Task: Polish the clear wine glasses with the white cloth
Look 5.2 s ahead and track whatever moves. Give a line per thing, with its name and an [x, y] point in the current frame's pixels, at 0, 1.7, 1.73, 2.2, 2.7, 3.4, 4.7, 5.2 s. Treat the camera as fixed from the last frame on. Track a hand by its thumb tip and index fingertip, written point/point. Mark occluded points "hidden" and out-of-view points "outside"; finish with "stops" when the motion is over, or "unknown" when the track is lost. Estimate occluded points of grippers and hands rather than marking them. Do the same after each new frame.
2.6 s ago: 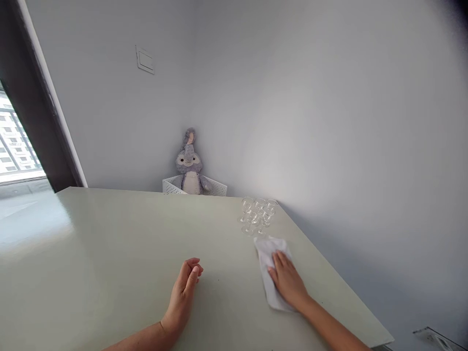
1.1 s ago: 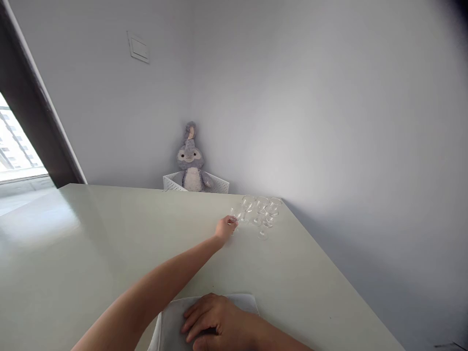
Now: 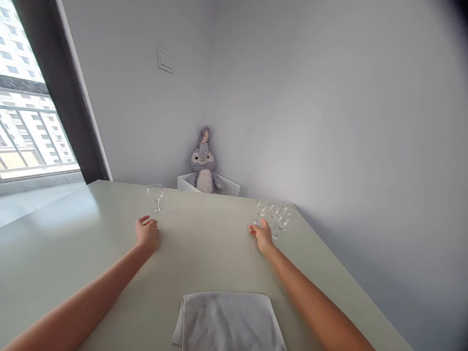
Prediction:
clear wine glass: [262, 214] [145, 209] stops
clear wine glass: [279, 224] [274, 226] [274, 225] [242, 234] [202, 238] [132, 224] stops
clear wine glass: hidden [275, 215] [275, 215] [275, 215] [275, 216] [253, 222] [118, 250] [120, 237]
right hand: [254, 226]/[258, 219] [271, 238]/[276, 233] [271, 238]/[276, 233] [238, 245]/[238, 238] [263, 229]/[270, 221] [246, 230]/[246, 226] unknown

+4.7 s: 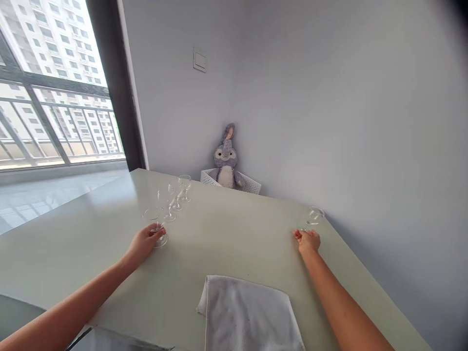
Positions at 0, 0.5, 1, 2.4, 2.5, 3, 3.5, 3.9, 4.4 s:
white cloth: [250, 314] [250, 314] [250, 314] [232, 299] [226, 292] [226, 231] [279, 216] [332, 260] [285, 297]
clear wine glass: [156, 225] [157, 216] stops
clear wine glass: hidden [306, 220] [260, 224] [142, 232] stops
left hand: [167, 229]/[164, 230] [165, 222]/[163, 219] [172, 237]/[175, 230] unknown

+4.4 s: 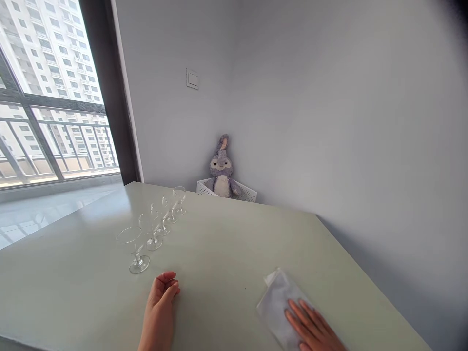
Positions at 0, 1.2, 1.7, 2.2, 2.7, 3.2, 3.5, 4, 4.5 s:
white cloth: [287, 312] [233, 254] [235, 264] [240, 292] [239, 291] [240, 287] [239, 287] [244, 240] [243, 266]
clear wine glass: [134, 249] [134, 247] [141, 256] [160, 251] stops
left hand: [177, 280]/[175, 277] [141, 254]/[131, 244] [152, 260]/[147, 254] [155, 272]/[149, 270] [223, 258]/[219, 259] [226, 245]/[227, 249] [224, 244]/[225, 246] [220, 237]/[221, 236] [221, 251]/[225, 243]
right hand: [292, 345]/[277, 319] [226, 253]/[225, 243] [231, 263]/[225, 255] [243, 296]/[230, 283] [241, 303]/[230, 285] [261, 263]/[256, 257] [264, 269]/[263, 275] [281, 253]/[273, 248] [273, 262]/[267, 264]

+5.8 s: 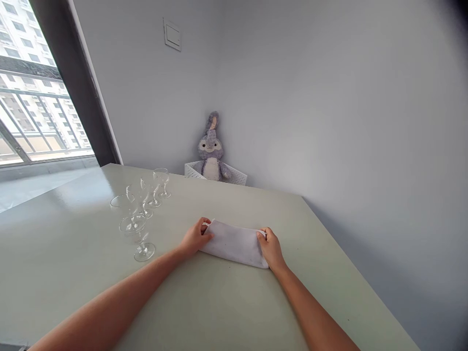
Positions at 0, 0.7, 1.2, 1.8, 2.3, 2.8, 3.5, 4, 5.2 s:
white cloth: [235, 244] [234, 242] [239, 243] [254, 257] [251, 247] [217, 233] [208, 247] [217, 247] [226, 260]
clear wine glass: [137, 236] [137, 236] [137, 236] [137, 236] [163, 233] [207, 213] [210, 225] [214, 236] [222, 238]
left hand: [211, 233]/[210, 226] [209, 234]/[217, 227] [212, 237]/[221, 229] [131, 246]/[112, 240] [173, 231]/[172, 226] [208, 220]/[204, 207] [204, 227]/[212, 213] [211, 243]/[214, 238] [216, 244]/[219, 230]
right hand: [259, 233]/[257, 234] [260, 235]/[259, 226] [234, 255]/[229, 241] [238, 246]/[239, 235] [252, 229]/[250, 237] [224, 215]/[218, 207] [214, 220]/[212, 226] [219, 249]/[219, 255] [229, 241]/[224, 250]

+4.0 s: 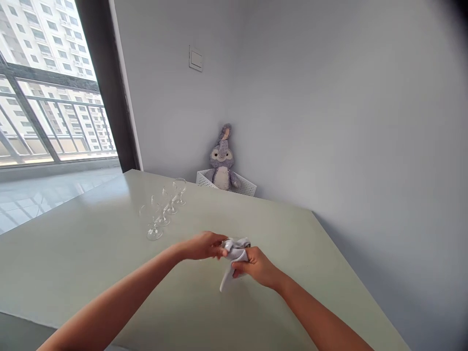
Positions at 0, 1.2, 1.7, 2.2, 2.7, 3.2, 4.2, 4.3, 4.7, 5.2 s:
white cloth: [233, 258] [242, 271] [239, 277] [247, 251] [241, 231] [234, 233] [232, 248] [237, 251] [225, 301] [225, 301]
clear wine glass: [230, 248] [239, 250] [236, 256] [231, 246] [232, 241] [235, 220] [219, 229] [215, 224] [208, 223] [247, 229]
left hand: [228, 255]/[229, 249] [233, 256]/[234, 242] [230, 257]/[230, 251] [225, 250]/[221, 258] [231, 254]/[228, 250] [229, 228]/[232, 217] [221, 225]/[224, 232] [221, 225]/[221, 226] [219, 225]/[207, 215] [233, 248]/[226, 228]
right hand: [236, 261]/[235, 267] [245, 255]/[240, 262] [241, 267]/[239, 276] [259, 256]/[252, 259] [239, 239]/[232, 237] [238, 229]/[229, 227] [231, 249]/[227, 244] [238, 240]/[231, 239] [230, 245]/[223, 257] [243, 236]/[241, 238]

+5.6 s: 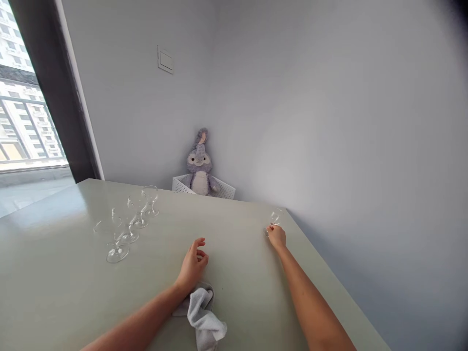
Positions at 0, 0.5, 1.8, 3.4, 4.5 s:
white cloth: [204, 318] [204, 318] [227, 265] [217, 253] [212, 269]
clear wine glass: [110, 239] [110, 239] [175, 233] [203, 241] [209, 254]
left hand: [206, 256]/[206, 241] [200, 249]/[201, 238] [182, 242]/[176, 235] [207, 248]/[200, 245] [202, 249]/[207, 248]
right hand: [269, 228]/[268, 232] [261, 231]/[258, 235] [231, 242]/[233, 244] [217, 246]/[211, 241] [208, 265]/[204, 261]

